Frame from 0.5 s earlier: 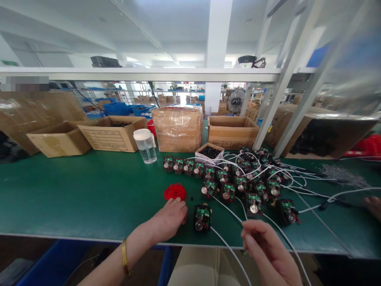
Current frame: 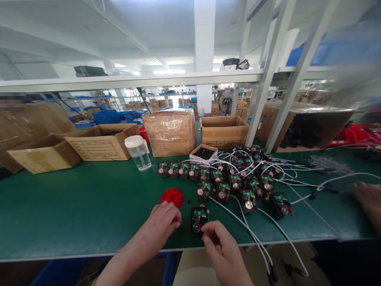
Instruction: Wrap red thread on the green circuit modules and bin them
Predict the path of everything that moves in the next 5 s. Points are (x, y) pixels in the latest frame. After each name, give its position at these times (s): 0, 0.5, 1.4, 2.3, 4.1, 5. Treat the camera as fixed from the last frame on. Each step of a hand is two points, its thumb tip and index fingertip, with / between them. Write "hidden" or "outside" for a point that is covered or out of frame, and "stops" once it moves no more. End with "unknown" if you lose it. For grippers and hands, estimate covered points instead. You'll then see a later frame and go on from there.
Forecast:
red thread loop: hidden hidden (192, 222) (193, 215) (203, 253) (202, 216)
left hand: (176, 221)/(178, 226) (178, 222)/(181, 228) (186, 224)/(186, 233) (187, 212)/(184, 216) unknown
right hand: (206, 237)/(201, 235) (210, 242)/(205, 240) (204, 220)/(188, 226) (199, 218)/(195, 214) (205, 258)/(206, 260) (205, 216)/(206, 220)

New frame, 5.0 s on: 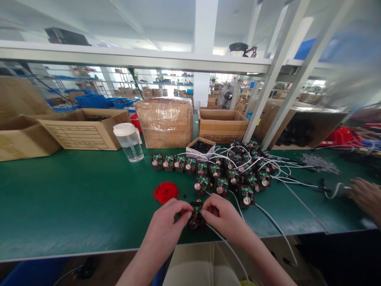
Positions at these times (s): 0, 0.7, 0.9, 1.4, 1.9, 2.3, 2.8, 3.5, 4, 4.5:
red thread loop: (197, 211) (196, 207) stops
left hand: (191, 213)/(194, 215) (189, 208)/(192, 206) (189, 207)/(190, 206) (188, 207)/(190, 206) (189, 208)/(191, 203) (191, 204)/(192, 205) (191, 204)/(191, 206) (190, 205)/(191, 205) (188, 204)/(191, 204) (187, 213)/(190, 204)
right hand: (203, 212)/(205, 216) (206, 209)/(205, 212) (206, 208)/(204, 212) (204, 207)/(203, 213) (204, 206)/(203, 213) (206, 205)/(202, 208) (205, 207)/(202, 207) (205, 204)/(202, 205) (205, 205)/(201, 205) (207, 211)/(201, 204)

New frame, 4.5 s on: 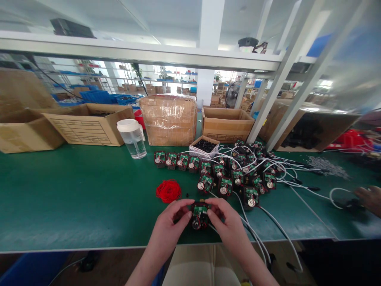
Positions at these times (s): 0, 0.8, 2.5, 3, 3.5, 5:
small black plastic part: hidden hidden hidden hidden (213, 188) (205, 215)
left hand: (190, 213)/(194, 204) (192, 228)/(193, 204) unknown
right hand: (211, 212)/(205, 204) (209, 231)/(205, 203) (198, 147)/(200, 143) (199, 143)/(201, 139) (215, 186)/(211, 185) (212, 221)/(205, 222)

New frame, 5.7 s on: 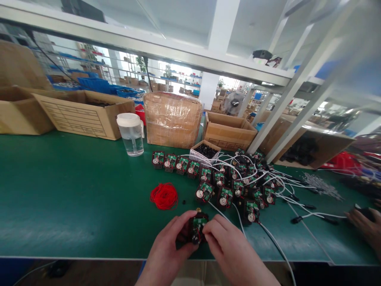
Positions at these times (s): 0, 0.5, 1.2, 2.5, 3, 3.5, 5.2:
black circuit module with white cable: (198, 227) (199, 227) (199, 228) (198, 226) (196, 227) (225, 224) hidden
left hand: (191, 245)/(196, 215) (190, 246)/(196, 215) (189, 247)/(196, 215) (190, 245)/(196, 214) (194, 244)/(191, 214) (232, 245)/(220, 208) (140, 279)/(143, 266)
right hand: (210, 234)/(203, 242) (211, 236)/(204, 240) (208, 237)/(205, 240) (210, 233)/(208, 239) (210, 236)/(209, 221) (295, 285)/outside unknown

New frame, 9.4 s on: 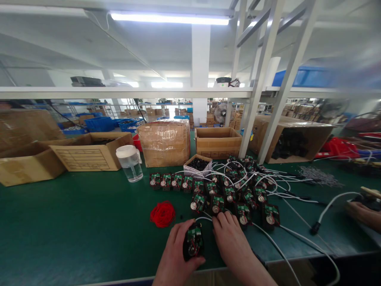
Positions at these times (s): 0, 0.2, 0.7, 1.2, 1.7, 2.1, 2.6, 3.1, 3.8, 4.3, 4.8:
red thread loop: hidden hidden hidden hidden hidden (162, 209) (158, 207) (160, 209) (154, 209) (164, 217) (162, 214)
left hand: (194, 259)/(194, 221) (192, 257)/(193, 220) (195, 258)/(191, 218) (195, 257)/(185, 219) (163, 213)/(164, 215) (159, 207)/(162, 206) (154, 205)/(158, 208) (155, 208)/(159, 211) (154, 200)/(155, 203) (163, 211)/(165, 215) (166, 208)/(168, 210)
right hand: (218, 228)/(212, 221) (216, 235)/(207, 226) (209, 242)/(198, 228) (210, 242)/(201, 227) (210, 241)/(204, 226) (210, 243)/(202, 229) (210, 243)/(201, 229) (210, 243)/(201, 229) (211, 239)/(204, 228) (173, 223)/(166, 223) (163, 217)/(161, 217)

